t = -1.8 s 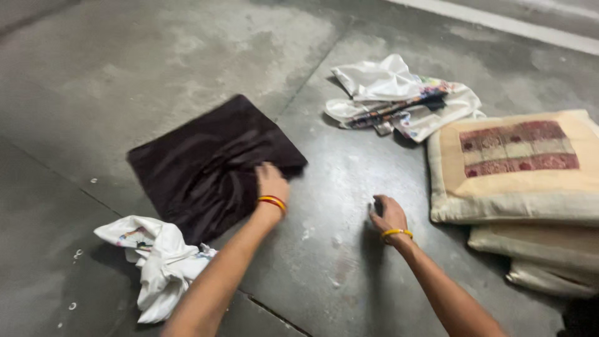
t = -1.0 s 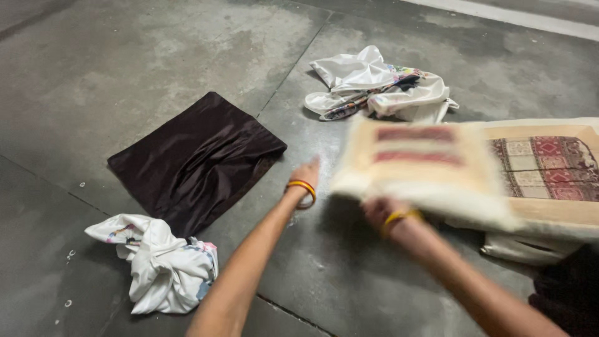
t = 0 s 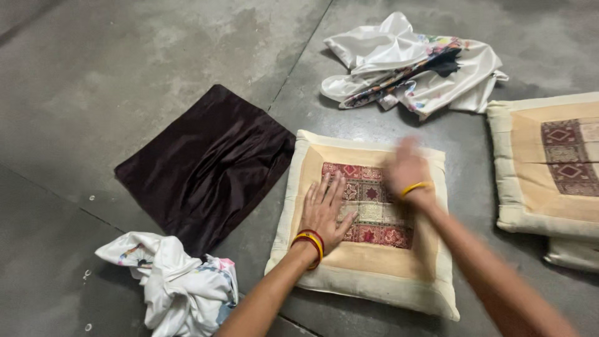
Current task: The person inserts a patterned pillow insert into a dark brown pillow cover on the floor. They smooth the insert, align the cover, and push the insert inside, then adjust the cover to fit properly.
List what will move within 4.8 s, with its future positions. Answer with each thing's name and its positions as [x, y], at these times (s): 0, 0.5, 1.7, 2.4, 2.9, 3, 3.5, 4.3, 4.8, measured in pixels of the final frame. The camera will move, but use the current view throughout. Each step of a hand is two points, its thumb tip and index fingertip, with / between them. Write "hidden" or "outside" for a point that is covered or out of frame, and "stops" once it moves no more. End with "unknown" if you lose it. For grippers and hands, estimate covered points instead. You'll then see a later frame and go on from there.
cream cushion with red patterned patchwork panel: [363, 220] [364, 216] [361, 211] [360, 199] [382, 209] stops
left hand: [352, 214]/[341, 176] [351, 209]/[317, 170] [336, 197]/[316, 167] [299, 193]/[298, 170] [359, 192]/[363, 179] [405, 186]/[405, 164] [341, 153]/[325, 138] [338, 176]/[330, 154] [340, 177]/[330, 153]
right hand: [379, 165]/[392, 152] [427, 155]/[433, 146] [467, 244]/[477, 219] [371, 203]/[376, 174] [427, 173]/[447, 162] [427, 174]/[445, 162] [424, 172]/[441, 161] [352, 163]/[355, 142] [438, 162]/[442, 154]

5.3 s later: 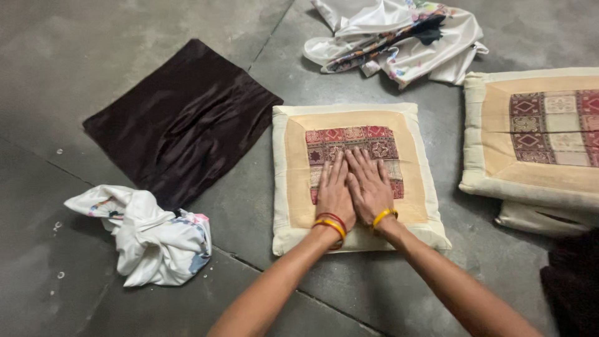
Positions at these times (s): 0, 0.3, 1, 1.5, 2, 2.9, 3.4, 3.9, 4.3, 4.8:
cream cushion with red patterned patchwork panel: [354, 176] [351, 179] [429, 89] [371, 183] [376, 171] [379, 184] [356, 185] [374, 185] stops
left hand: [360, 183]/[350, 153] [325, 176]/[312, 141] [327, 128]/[330, 133] [295, 144]/[288, 142] [342, 165]/[340, 136] [340, 145]/[331, 115] [261, 144]/[264, 131] [303, 128]/[307, 118] [310, 114]/[320, 109] [279, 149]/[285, 134]
right hand: [356, 174]/[358, 150] [393, 160]/[403, 140] [402, 58]/[437, 36] [345, 182]/[349, 164] [386, 126]/[389, 106] [421, 132]/[427, 133] [473, 168]/[466, 161] [445, 133]/[437, 130] [451, 125]/[441, 121] [485, 176]/[475, 158]

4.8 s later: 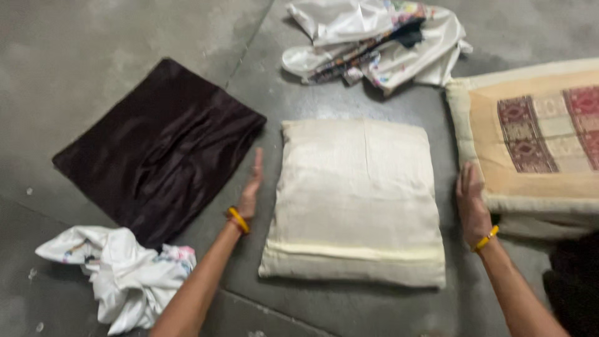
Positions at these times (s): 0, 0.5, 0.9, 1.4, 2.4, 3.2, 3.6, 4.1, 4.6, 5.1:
cream cushion with red patterned patchwork panel: [356, 199] [356, 186] [352, 186] [355, 198] [361, 194] [367, 201] [369, 202] [364, 196] [378, 174] [376, 169]
left hand: [257, 170]/[265, 152] [294, 158]/[269, 133] [320, 133]/[291, 136] [269, 159]/[278, 146] [347, 136]/[343, 114] [360, 134]/[347, 115] [316, 127]/[290, 117] [367, 227]/[364, 192] [302, 193]/[295, 164] [357, 213]/[365, 186]
right hand: [469, 186]/[460, 166] [438, 194]/[468, 189] [404, 193]/[427, 184] [447, 174]/[438, 163] [355, 147]/[357, 122] [380, 133]/[382, 124] [423, 137]/[434, 134] [386, 216]/[393, 186] [442, 190]/[460, 173] [431, 213]/[446, 191]

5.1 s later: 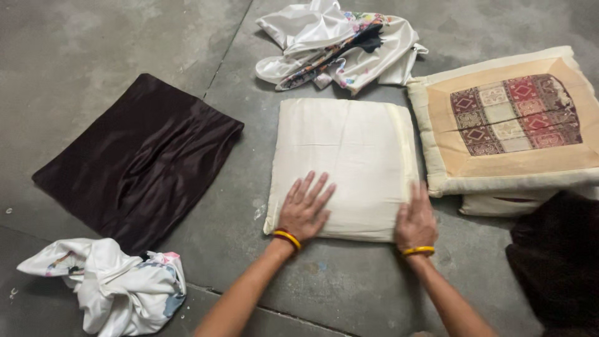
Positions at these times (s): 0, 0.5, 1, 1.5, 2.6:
cream cushion with red patterned patchwork panel: [344, 168] [341, 145] [319, 172] [320, 180] [327, 181]
left hand: [329, 211]/[334, 185] [296, 183]/[286, 165] [196, 131]/[211, 140] [307, 178]/[303, 151] [301, 165]/[284, 132]
right hand: [398, 206]/[410, 185] [378, 146]/[405, 137] [330, 230]/[324, 215] [325, 181]/[330, 154] [390, 145]/[404, 147]

